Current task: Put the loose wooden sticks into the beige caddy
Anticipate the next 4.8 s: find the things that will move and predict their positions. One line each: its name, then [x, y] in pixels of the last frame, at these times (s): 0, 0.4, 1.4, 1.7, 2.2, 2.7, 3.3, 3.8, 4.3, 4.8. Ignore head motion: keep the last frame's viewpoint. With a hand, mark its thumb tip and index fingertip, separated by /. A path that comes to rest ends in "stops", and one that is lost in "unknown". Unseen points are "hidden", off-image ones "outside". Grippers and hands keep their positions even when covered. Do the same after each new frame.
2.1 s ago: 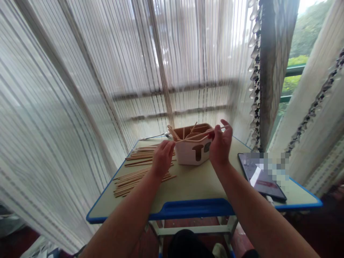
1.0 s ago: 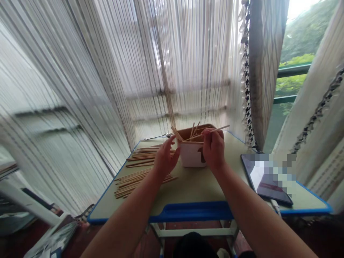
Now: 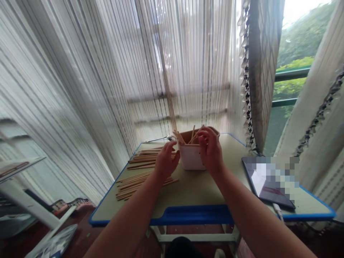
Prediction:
thin wooden stick: [203, 140] [199, 142] [199, 134] [205, 134] [204, 140] [204, 139] [203, 140] [200, 136] stops
left hand: [178, 152]/[177, 144] [178, 152]/[179, 146] [177, 163]/[177, 162] [178, 163]/[177, 163] [177, 164]/[176, 163] [178, 163]/[176, 163] [178, 163]/[176, 164] [178, 163]/[176, 163] [177, 163]/[175, 162] [168, 164]/[167, 161]
right hand: [201, 139]/[202, 128] [192, 144]/[189, 141] [191, 146]/[190, 135] [194, 143]/[196, 132] [189, 145]/[190, 130] [192, 144]/[192, 131] [192, 145]/[201, 127] [191, 144]/[191, 139] [191, 143]/[195, 146] [186, 144]/[190, 144]

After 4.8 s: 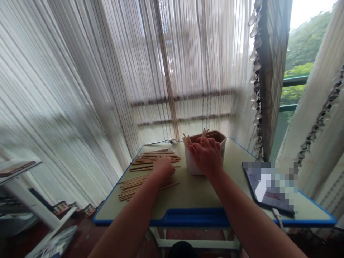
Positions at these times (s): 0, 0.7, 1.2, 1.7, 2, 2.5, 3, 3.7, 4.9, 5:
thin wooden stick: [157, 168] [163, 170] [163, 169] [163, 170] [164, 170] [168, 154] [176, 168] [189, 160] [251, 141] [245, 139]
left hand: [171, 167]/[170, 165] [175, 168]/[175, 167] [173, 162]/[177, 160] [174, 159]/[182, 154] [174, 154]/[181, 148] [167, 150]/[168, 145] [160, 145]/[156, 149] [179, 151]/[176, 150] [182, 163]/[185, 163] [182, 164]/[185, 164]
right hand: [190, 148]/[193, 148] [198, 149]/[199, 145] [200, 149]/[201, 146] [201, 149]/[202, 146] [201, 149]/[202, 147] [198, 151]/[197, 147] [183, 163]/[184, 158] [188, 161]/[184, 159] [242, 143]/[236, 147] [236, 143]/[233, 145]

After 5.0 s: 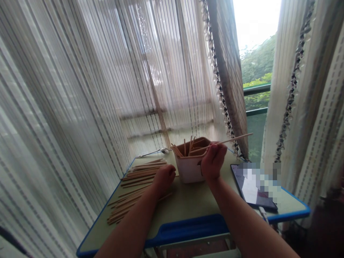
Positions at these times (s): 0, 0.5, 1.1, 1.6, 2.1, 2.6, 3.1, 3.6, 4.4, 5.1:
thin wooden stick: [221, 143] [199, 141] [198, 151] [198, 148] [197, 149] [199, 148] hidden hidden hidden hidden
right hand: [214, 147]/[212, 149] [197, 147]/[196, 146] [184, 151]/[184, 151] [190, 146]/[194, 140] [187, 149]/[189, 142] [189, 149]/[192, 142] [191, 149]/[191, 146] [186, 153]/[186, 156] stops

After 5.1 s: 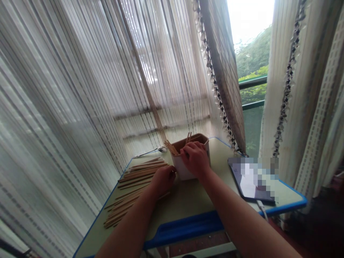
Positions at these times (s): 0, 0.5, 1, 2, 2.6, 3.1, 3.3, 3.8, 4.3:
left hand: [172, 174]/[176, 174] [173, 174]/[176, 176] [174, 176]/[176, 178] [173, 176]/[176, 178] [168, 172]/[167, 170] [161, 173]/[165, 172] [162, 173]/[166, 171] [165, 172]/[166, 172] [168, 163]/[171, 161]
right hand: [182, 150]/[183, 153] [181, 150]/[183, 153] [181, 150]/[183, 153] [181, 150]/[182, 151] [188, 145]/[188, 145] [194, 145]/[195, 139] [194, 144]/[195, 140] [193, 144]/[192, 144] [187, 149]/[186, 146]

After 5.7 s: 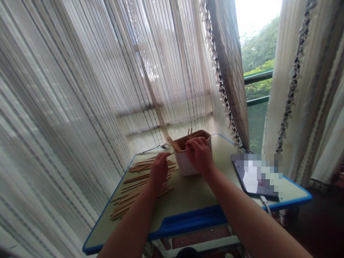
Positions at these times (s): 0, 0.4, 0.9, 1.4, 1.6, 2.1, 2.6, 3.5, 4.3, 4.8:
thin wooden stick: hidden hidden hidden [143, 193] [142, 193] [148, 175] [152, 166] [150, 153] [171, 162] [174, 165]
left hand: [165, 159]/[171, 154] [165, 165]/[170, 161] [163, 179]/[167, 178] [168, 183]/[168, 182] [167, 182]/[169, 180] [171, 161]/[172, 161] [159, 157]/[157, 156] [147, 156]/[147, 156] [169, 175]/[168, 176] [172, 182]/[168, 181]
right hand: [188, 147]/[186, 146] [188, 146]/[187, 147] [189, 146]/[186, 146] [188, 146]/[186, 147] [188, 146]/[186, 147] [188, 147]/[186, 147] [188, 146]/[186, 146] [187, 145]/[186, 144] [180, 148]/[180, 138] [180, 155]/[173, 147]

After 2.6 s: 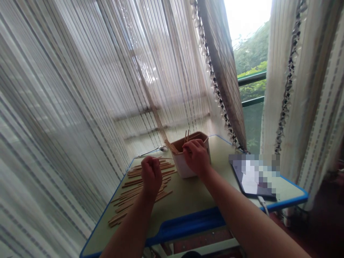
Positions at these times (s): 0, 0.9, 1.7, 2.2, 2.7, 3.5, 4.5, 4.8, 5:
thin wooden stick: [149, 170] [147, 157] [168, 165] [171, 168] [205, 133] [191, 135] [206, 132] [207, 134] [191, 135]
left hand: [156, 161]/[154, 160] [143, 161]/[143, 160] [166, 179]/[165, 179] [169, 185]/[165, 185] [167, 173]/[164, 166] [173, 167]/[172, 162] [174, 168]/[176, 167] [173, 178]/[176, 175] [171, 178]/[175, 175]
right hand: [185, 149]/[183, 149] [184, 148]/[183, 147] [177, 151]/[176, 141] [177, 158]/[170, 151] [194, 144]/[191, 143] [187, 144]/[187, 144] [199, 140]/[196, 139] [197, 142]/[196, 140] [187, 143]/[186, 144]

